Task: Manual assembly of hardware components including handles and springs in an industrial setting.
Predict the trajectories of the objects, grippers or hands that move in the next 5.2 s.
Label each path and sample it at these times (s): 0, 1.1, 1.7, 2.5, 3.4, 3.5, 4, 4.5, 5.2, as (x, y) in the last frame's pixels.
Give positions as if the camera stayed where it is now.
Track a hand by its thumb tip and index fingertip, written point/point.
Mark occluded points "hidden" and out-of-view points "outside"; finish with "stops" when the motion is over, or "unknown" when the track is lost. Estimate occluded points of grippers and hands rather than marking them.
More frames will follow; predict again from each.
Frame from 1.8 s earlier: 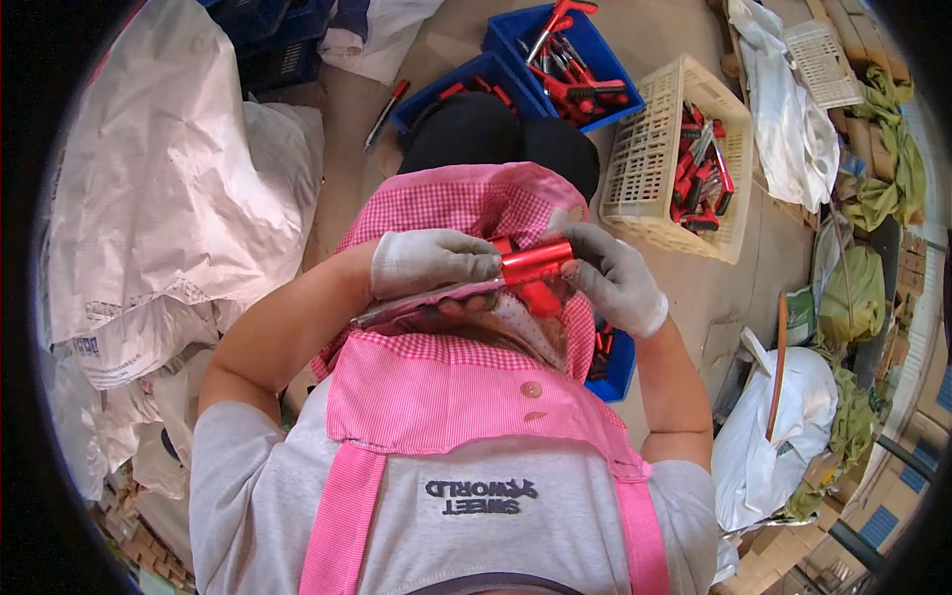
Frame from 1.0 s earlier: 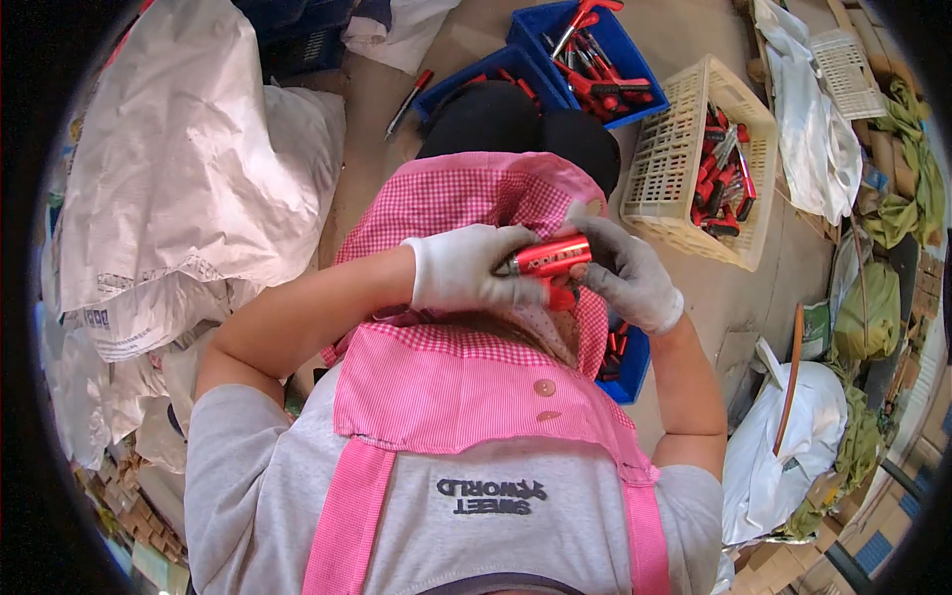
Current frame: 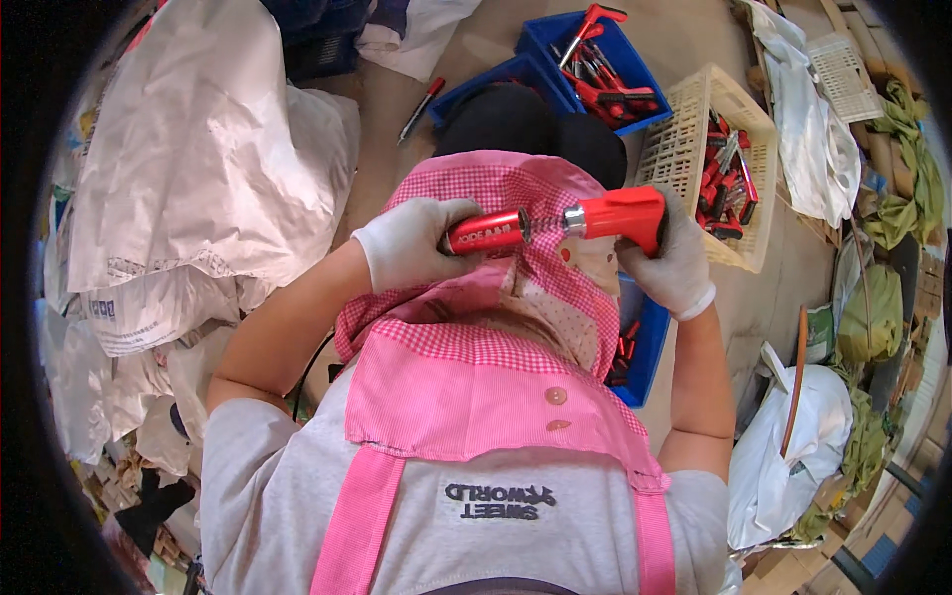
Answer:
steel tool barrel with red sleeve: (443, 239) (455, 222) (460, 259) (442, 131) (558, 25) (577, 35) (745, 133) (727, 155) (727, 155)
red pistol-grip handle: (631, 216) (616, 231) (657, 213) (594, 246) (611, 212) (619, 188) (729, 196) (706, 205) (706, 205)
steel tool barrel: hidden hidden hidden hidden hidden hidden (625, 57) (568, 68) (585, 55)
red pistol-grip handle: hidden hidden hidden hidden (633, 92) (633, 92) (633, 92) (624, 78) (709, 123)
red metal sleeve: hidden hidden hidden hidden hidden hidden hidden (587, 91) (651, 105)
left hand: (474, 264)/(483, 226) (471, 236)/(478, 205) (494, 291)/(496, 273) (486, 162)/(504, 142) outside outside/(596, 14) (586, 70)/(585, 77) (588, 72)/(592, 77) (627, 91)/(644, 66)
right hand: (622, 240)/(639, 193) (650, 252)/(658, 184) (625, 219)/(594, 242) (601, 198)/(555, 207) (637, 198)/(596, 164) (609, 188)/(604, 153) (721, 181)/(734, 186) (618, 107)/(613, 87) (672, 155)/(674, 143)

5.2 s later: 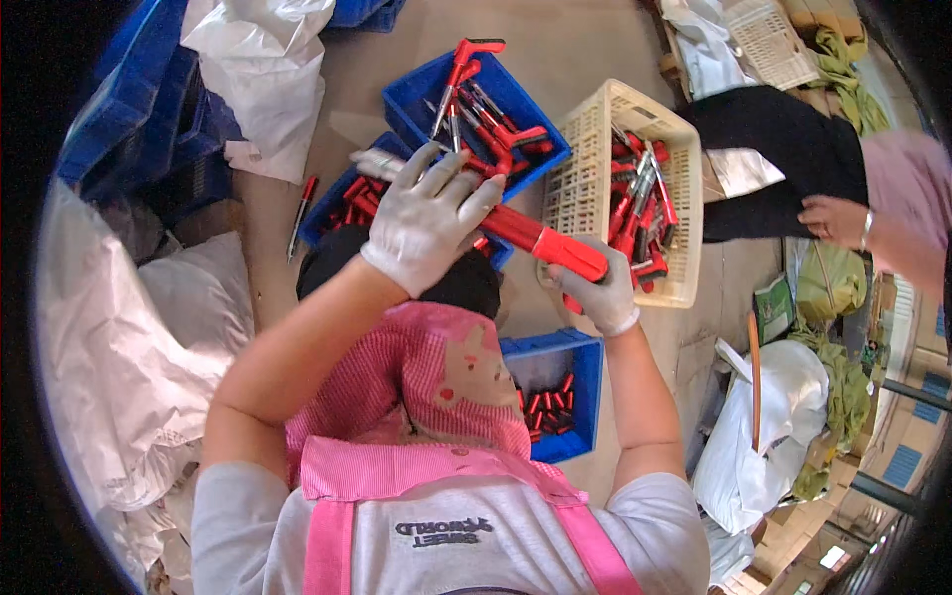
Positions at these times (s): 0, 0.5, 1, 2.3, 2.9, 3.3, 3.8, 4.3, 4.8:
steel tool barrel: (416, 178) (321, 317) (283, 326) (288, 352) (320, 420) (335, 432) (303, 399) (324, 452) (331, 410)
red pistol-grip handle: (580, 260) (500, 442) (468, 451) (485, 424) (525, 486) (471, 428) (544, 414) (474, 420) (421, 424)
red metal sleeve: (510, 226) (433, 397) (378, 401) (397, 393) (402, 458) (404, 434) (388, 450) (385, 458) (392, 416)
left hand: (472, 225)/(486, 185) (387, 378)/(390, 366) (344, 390)/(342, 370) (323, 411)/(318, 383) (370, 474)/(370, 450) (379, 471)/(375, 452) (365, 460)/(367, 439) (349, 464)/(368, 468) (360, 441)/(377, 422)
right hand: (548, 276)/(552, 253) (479, 439)/(474, 402) (435, 443)/(435, 413) (450, 446)/(453, 410) (514, 448)/(551, 405) (465, 457)/(445, 440) (483, 428)/(467, 386) (471, 460)/(446, 460) (434, 460)/(411, 378)

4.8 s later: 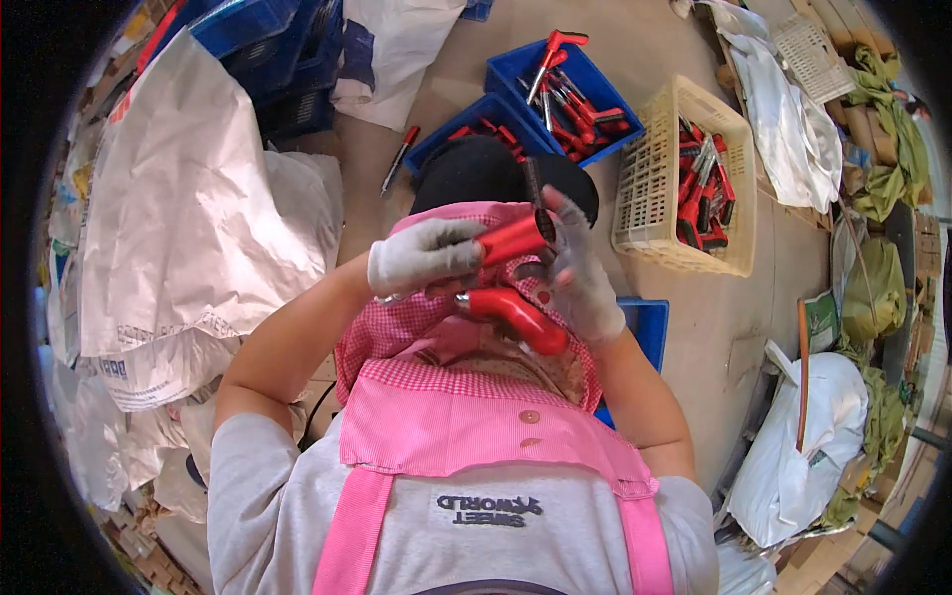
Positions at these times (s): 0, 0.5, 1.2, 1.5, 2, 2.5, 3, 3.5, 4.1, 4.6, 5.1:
steel tool barrel: (431, 268) (459, 267) (451, 169) (463, 171) (485, 152) (511, 229) (445, 278) (428, 290) (388, 294) (423, 359) (398, 342)
red pistol-grip handle: (518, 315) (518, 315) (518, 315) (518, 315) (518, 315) (518, 315) (518, 315) (518, 315) (610, 246) (570, 357) (569, 341)
red metal sleeve: (515, 238) (531, 250) hidden hidden hidden hidden hidden hidden hidden hidden hidden
red metal sleeve: hidden hidden hidden hidden (540, 147) (610, 200) (513, 251) (511, 278) (446, 269) (485, 361) (485, 347)
coil spring: (533, 181) hidden hidden hidden hidden (666, 206) (570, 215) (554, 274) (503, 247) hidden hidden
left hand: (481, 250)/(491, 257) (506, 265)/(509, 265) (454, 154)/(454, 161) (459, 172)/(446, 177) (486, 164)/(477, 159) (522, 246)/(512, 218) (500, 292)/(501, 241) (499, 315)/(497, 264) (442, 297)/(441, 256) (469, 394)/(482, 375) (464, 369)/(468, 339)
right hand: (553, 274)/(537, 208) (552, 253)/(555, 218) (599, 245)/(600, 243) (524, 177)/(522, 166) (549, 148)/(550, 142) (616, 208)/(618, 179) (566, 249)/(569, 198) (542, 297)/(541, 256) (583, 282)/(589, 238) (571, 354)/(551, 334) (547, 385)/(544, 358)

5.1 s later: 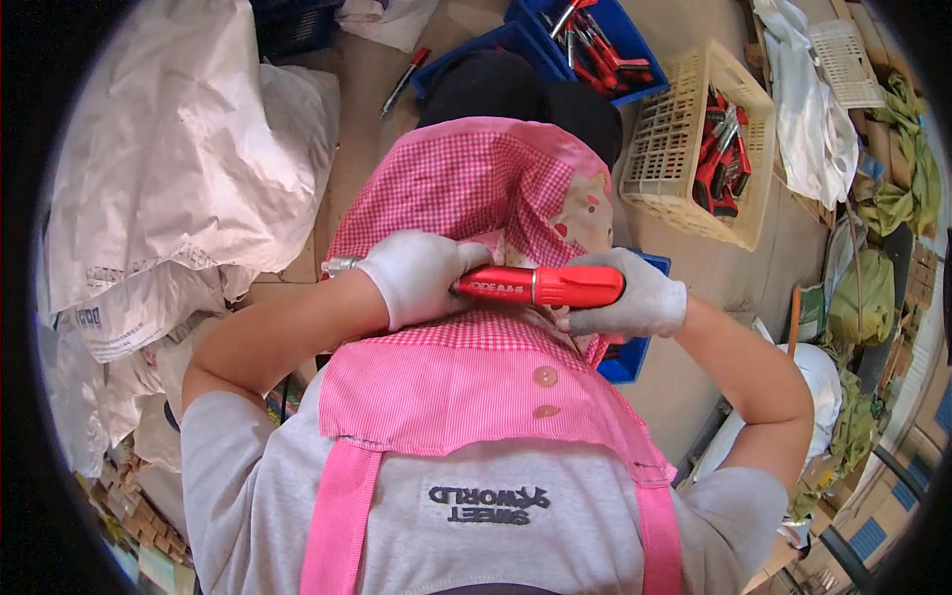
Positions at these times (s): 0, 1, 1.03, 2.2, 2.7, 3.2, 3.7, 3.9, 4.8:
steel tool barrel: (394, 274) (368, 178) (377, 186) outside outside outside (738, 86) (740, 143) (722, 131)
red pistol-grip handle: (589, 286) (594, 243) (597, 243) (630, 210) (564, 234) (584, 190) (723, 178) (734, 180) (699, 182)
red metal sleeve: (495, 284) (493, 206) (493, 211) (562, 109) (535, 135) (582, 100) (730, 134) hidden hidden
left hand: (468, 307)/(474, 273) (465, 223)/(467, 182) (469, 225)/(470, 179) outside outside outside (558, 12)/(561, 18) (567, 26)/(569, 25) (609, 54)/(609, 57)
right hand: (565, 332)/(560, 301) (563, 275)/(552, 261) (561, 273)/(552, 252) (582, 226)/(603, 158) (568, 222)/(534, 189) (578, 198)/(569, 164) (711, 163)/(716, 167) (717, 173)/(730, 184) (605, 93)/(611, 100)

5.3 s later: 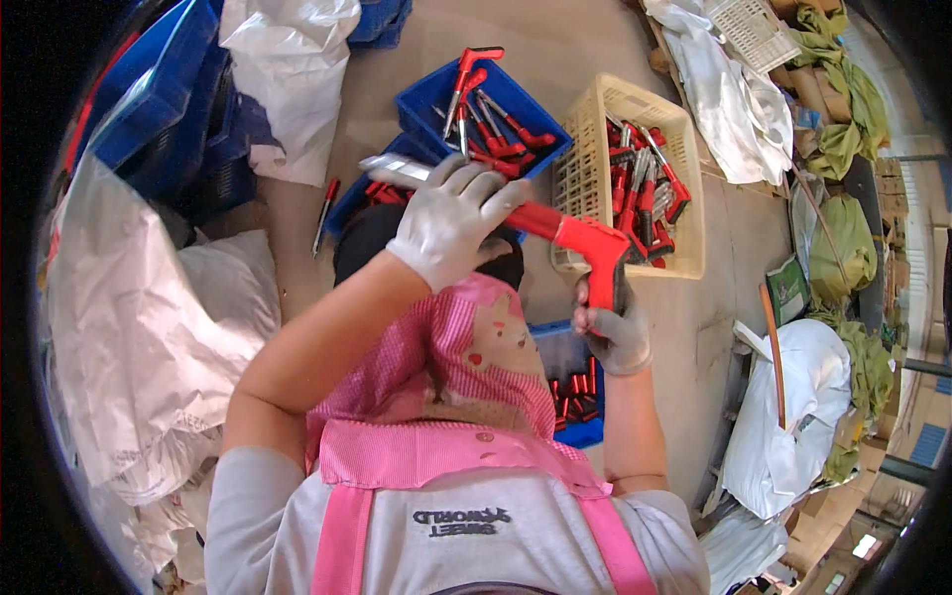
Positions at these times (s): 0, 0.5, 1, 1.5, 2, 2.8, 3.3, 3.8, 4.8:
steel tool barrel: (424, 178) (333, 363) (297, 351) (297, 371) (358, 468) (406, 380) (343, 344) (395, 314) (430, 385)
red pistol-grip handle: (601, 260) (508, 365) (532, 432) (539, 357) (481, 299) (416, 325) stops
red metal sleeve: (533, 219) (426, 365) (430, 392) (397, 366) (421, 434) (489, 323) hidden hidden hidden
left hand: (494, 233)/(507, 192) (406, 378)/(415, 354) (390, 372)/(391, 361) (381, 370)/(379, 355) (419, 465)/(432, 426) (423, 400)/(419, 359) (361, 361)/(346, 318) (397, 305)/(391, 290) (430, 408)/(421, 373)
right hand: (590, 313)/(585, 279) (494, 400)/(484, 376) (453, 413)/(453, 396) (440, 361)/(438, 308) (458, 387)/(445, 388) (510, 334)/(502, 293) (557, 341)/(571, 337) (491, 241)/(491, 237) (537, 371)/(542, 330)

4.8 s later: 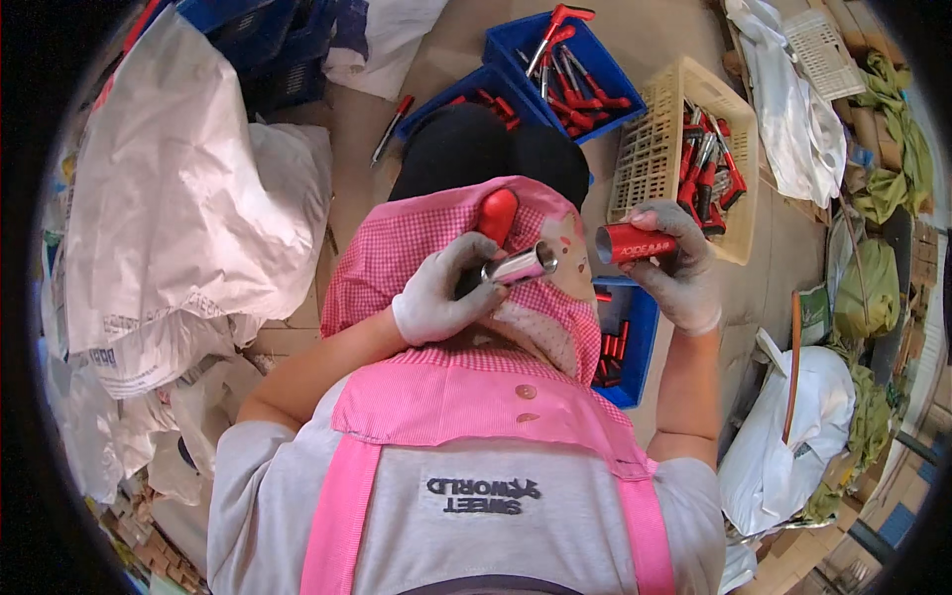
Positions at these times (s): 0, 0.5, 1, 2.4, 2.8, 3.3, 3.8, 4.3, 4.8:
steel tool barrel: (506, 271) (486, 296) (486, 294) (450, 288) (455, 244) (446, 259) (433, 278) (429, 282) (413, 305)
red metal sleeve: (635, 242) (648, 265) (516, 249) (556, 266) (560, 261) (508, 225) (524, 256) (525, 278) (493, 298)
coil spring: hidden hidden hidden hidden hidden hidden (598, 233) (574, 279) (560, 291)
left hand: (496, 300)/(494, 261) (491, 315)/(492, 273) (502, 311)/(504, 269) (342, 237)/(329, 232) (359, 268)/(339, 269) (387, 197)/(386, 190) (489, 288)/(495, 243) (480, 306)/(491, 254) (479, 336)/(497, 249)
right hand: (619, 271)/(638, 223) (633, 310)/(650, 229) (522, 275)/(544, 217) (552, 282)/(547, 256) (555, 245)/(565, 232) (522, 163)/(537, 126) (630, 242)/(633, 225) (588, 292)/(586, 275) (572, 302)/(576, 282)

